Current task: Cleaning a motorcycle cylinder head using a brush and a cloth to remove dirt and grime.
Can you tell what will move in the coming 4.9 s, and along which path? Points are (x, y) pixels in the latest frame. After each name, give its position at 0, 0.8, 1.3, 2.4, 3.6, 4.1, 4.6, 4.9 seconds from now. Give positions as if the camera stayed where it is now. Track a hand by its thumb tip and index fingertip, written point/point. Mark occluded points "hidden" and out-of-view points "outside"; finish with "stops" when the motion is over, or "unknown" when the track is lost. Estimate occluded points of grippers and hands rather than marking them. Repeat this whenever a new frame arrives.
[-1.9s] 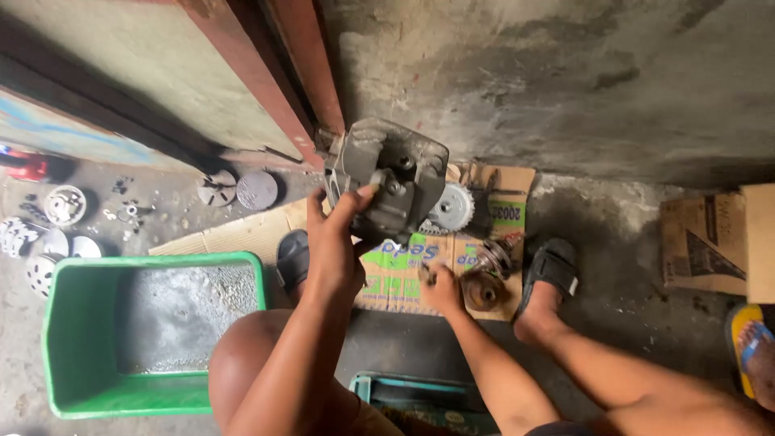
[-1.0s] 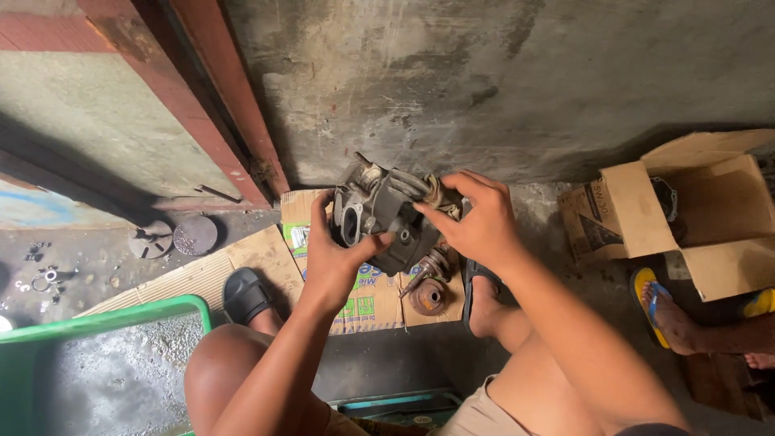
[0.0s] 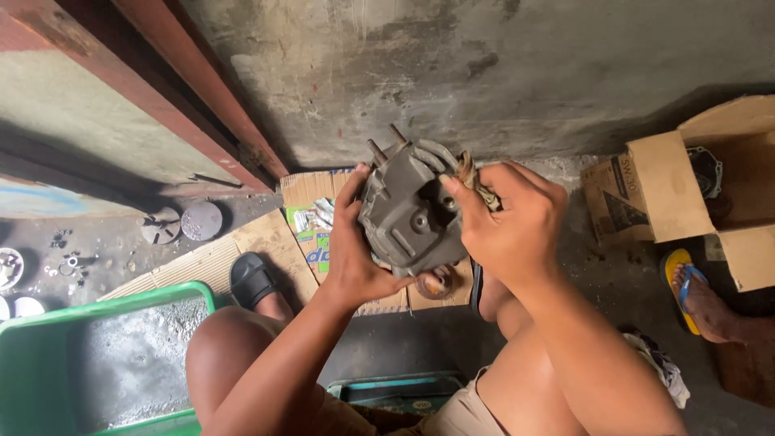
grey metal cylinder head: (409, 206) (392, 213) (400, 216) (389, 224) (404, 229) (377, 208) (381, 213) (387, 223)
small dirty brown cloth: (475, 182) (444, 172) (450, 175) (441, 170) (449, 159) (434, 179) (428, 175) (427, 174)
left hand: (435, 275)/(374, 200) (422, 278)/(351, 219) (423, 281)/(360, 225) (408, 295)/(356, 236) (423, 293)/(377, 248) (404, 258)/(340, 230) (409, 263)/(347, 234) (411, 274)/(352, 238)
right hand: (456, 173)/(473, 191) (448, 165)/(447, 185) (453, 166)/(457, 188) (440, 170)/(438, 152) (449, 165)/(438, 156) (446, 191)/(446, 193) (430, 196)/(432, 198) (433, 188)/(427, 183)

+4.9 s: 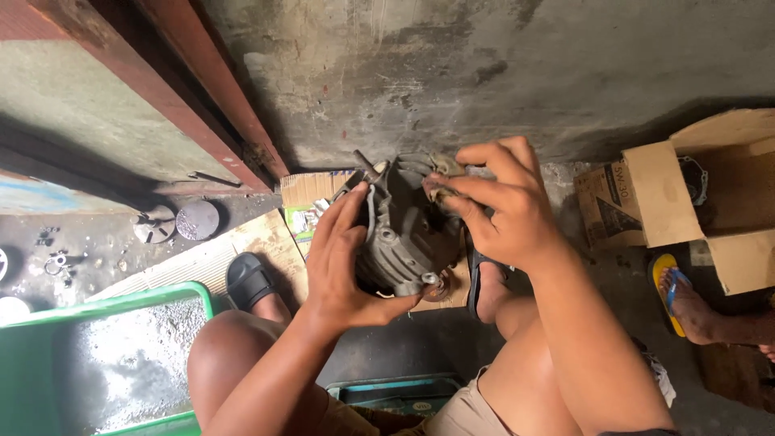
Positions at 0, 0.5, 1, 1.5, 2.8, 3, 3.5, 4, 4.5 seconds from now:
grey metal cylinder head: (406, 224) (397, 225) (420, 244) (404, 236) (395, 209) (387, 201) (388, 201) (384, 197) (371, 196)
small dirty brown cloth: (442, 177) (423, 190) (429, 207) (413, 196) (384, 222) (398, 229) (381, 228) (377, 213) (409, 197)
left hand: (428, 275)/(371, 239) (424, 272)/(367, 247) (441, 309)/(394, 256) (431, 282)/(382, 246) (421, 248)/(379, 219) (408, 245)/(366, 212) (411, 243)/(370, 214) (407, 236)/(364, 209) (403, 241)/(338, 198)
right hand: (448, 190)/(442, 185) (426, 209)/(418, 207) (433, 199)/(433, 188) (424, 206)/(424, 216) (399, 230)/(394, 225) (409, 234)/(409, 241) (400, 226)/(386, 226) (396, 218)/(383, 213) (424, 209)/(416, 195)

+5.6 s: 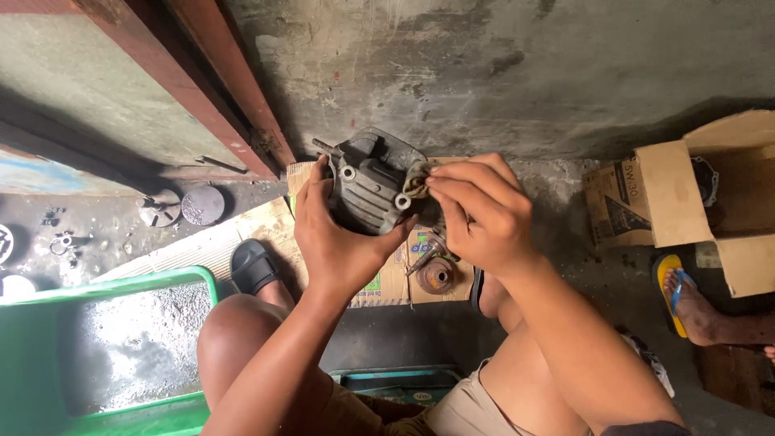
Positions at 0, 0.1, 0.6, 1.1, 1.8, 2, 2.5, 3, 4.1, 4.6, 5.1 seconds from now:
grey metal cylinder head: (374, 182) (377, 179) (375, 179) (387, 183) (410, 204) (407, 195) (406, 196) (402, 193) (402, 199) (409, 213) (416, 210)
small dirty brown cloth: (417, 182) (400, 203) (401, 208) (383, 206) (433, 177) (421, 186) (405, 188) (441, 167) (427, 186) (417, 187) (429, 178)
left hand: (412, 225)/(340, 187) (404, 222)/(342, 188) (407, 220)/(344, 189) (420, 219)/(375, 196) (436, 246)/(385, 207) (433, 241)/(375, 206) (426, 236)/(379, 208) (427, 242)/(367, 210) (432, 246)/(373, 214) (435, 252)/(396, 222) (436, 248)/(394, 220)
right hand: (434, 183)/(429, 184) (413, 208)/(404, 218) (411, 212)/(408, 221) (401, 209)/(390, 214) (451, 173)/(438, 172) (440, 198)/(431, 201) (421, 204)/(411, 197) (462, 183)/(451, 173) (438, 188)/(430, 202) (435, 184)/(428, 188) (445, 185)/(435, 187)

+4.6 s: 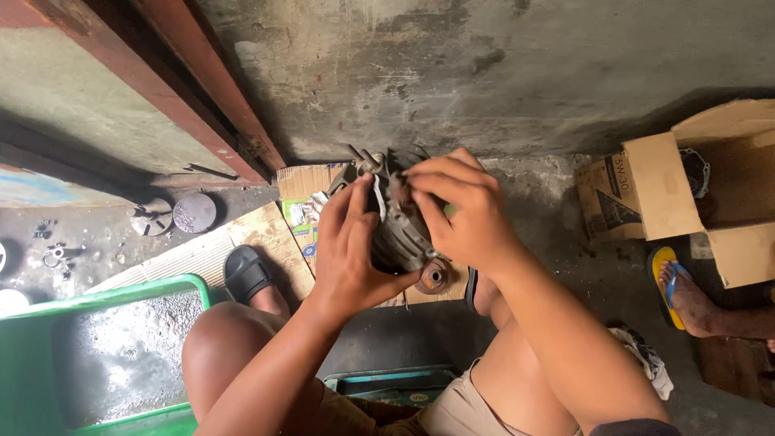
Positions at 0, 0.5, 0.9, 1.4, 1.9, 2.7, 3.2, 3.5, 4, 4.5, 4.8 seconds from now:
grey metal cylinder head: (394, 216) (400, 212) (388, 203) (382, 203) (380, 203) (407, 202) (407, 186) (391, 188) (393, 213) (402, 223) (387, 214)
small dirty brown cloth: (398, 189) (412, 180) (415, 186) (409, 188) (416, 197) (443, 183) (436, 181) (420, 184) (429, 207) (405, 181) (403, 190)
left hand: (421, 253)/(380, 224) (422, 249)/(378, 223) (415, 250)/(357, 223) (412, 246)/(349, 211) (399, 256)/(343, 196) (380, 199)/(370, 163) (429, 241)/(360, 160) (414, 242)/(354, 160) (422, 258)/(367, 176) (429, 257)/(384, 178) (410, 247)/(362, 174)
right hand: (416, 185)/(409, 190) (429, 186)/(418, 188) (431, 192)/(420, 200) (426, 207)/(417, 196) (404, 280)/(410, 196) (398, 231)/(441, 188) (388, 223)/(433, 193) (376, 222)/(418, 193) (416, 225)/(415, 205) (414, 200)/(400, 182) (417, 216)/(403, 214)

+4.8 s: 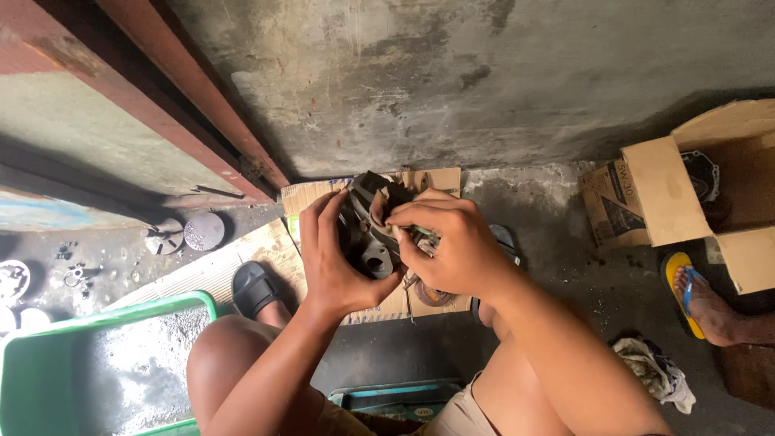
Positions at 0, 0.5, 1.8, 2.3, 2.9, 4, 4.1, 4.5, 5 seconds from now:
grey metal cylinder head: (372, 230) (381, 247) (377, 224) (375, 220) (373, 219) (358, 230) (364, 232) (373, 241) (377, 240)
small dirty brown cloth: (384, 207) (375, 200) (395, 193) (403, 201) (406, 185) (373, 195) (385, 186) (383, 170) (384, 185)
left hand: (397, 262)/(345, 193) (414, 281)/(361, 208) (395, 257)/(351, 191) (399, 254)/(350, 188) (403, 248)/(341, 185) (390, 244)/(330, 186) (384, 239)/(323, 184) (362, 224)/(328, 197) (361, 229)/(325, 193)
right hand: (399, 231)/(384, 230) (396, 208)/(382, 208) (394, 213)/(385, 206) (403, 215)/(394, 213) (413, 203)/(401, 197) (394, 221)/(376, 220) (407, 202)/(391, 196) (382, 203)/(367, 196) (387, 188)/(383, 175)

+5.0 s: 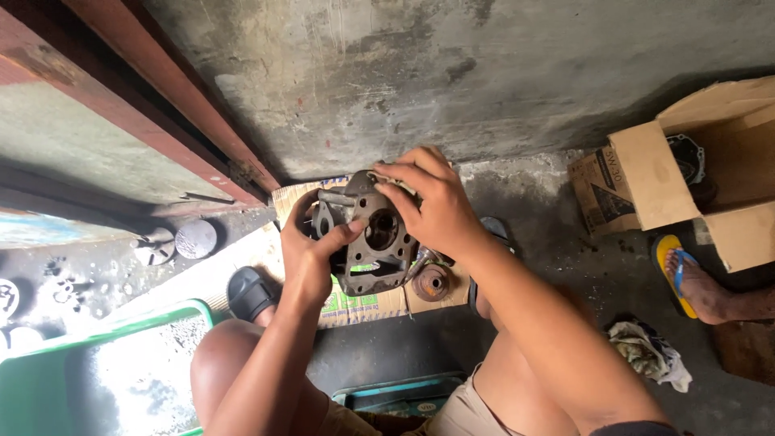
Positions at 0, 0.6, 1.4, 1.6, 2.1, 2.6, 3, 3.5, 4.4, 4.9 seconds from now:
grey metal cylinder head: (373, 236) (382, 236) (377, 240) (377, 229) (366, 217) (360, 211) (367, 200) (381, 189) (374, 180) (364, 182)
small dirty brown cloth: (378, 180) (394, 179) (373, 177) (395, 162) (390, 170) (382, 218) (370, 178) (408, 169) (401, 193) (396, 161)
left hand: (357, 225)/(318, 191) (365, 224)/(330, 194) (379, 229)/(331, 194) (360, 216)/(325, 192) (345, 203)/(320, 184) (347, 197)/(315, 185) (355, 184)/(328, 179) (368, 173)/(334, 172) (356, 176)/(315, 166) (348, 171)/(312, 158)
right hand: (381, 183)/(376, 170) (399, 170)/(401, 166) (376, 183)/(385, 190) (397, 167)/(404, 173) (394, 178)/(398, 176) (369, 217)/(364, 223) (378, 190)/(377, 182) (417, 173)/(412, 171) (392, 189)/(384, 187) (401, 179)/(396, 173)

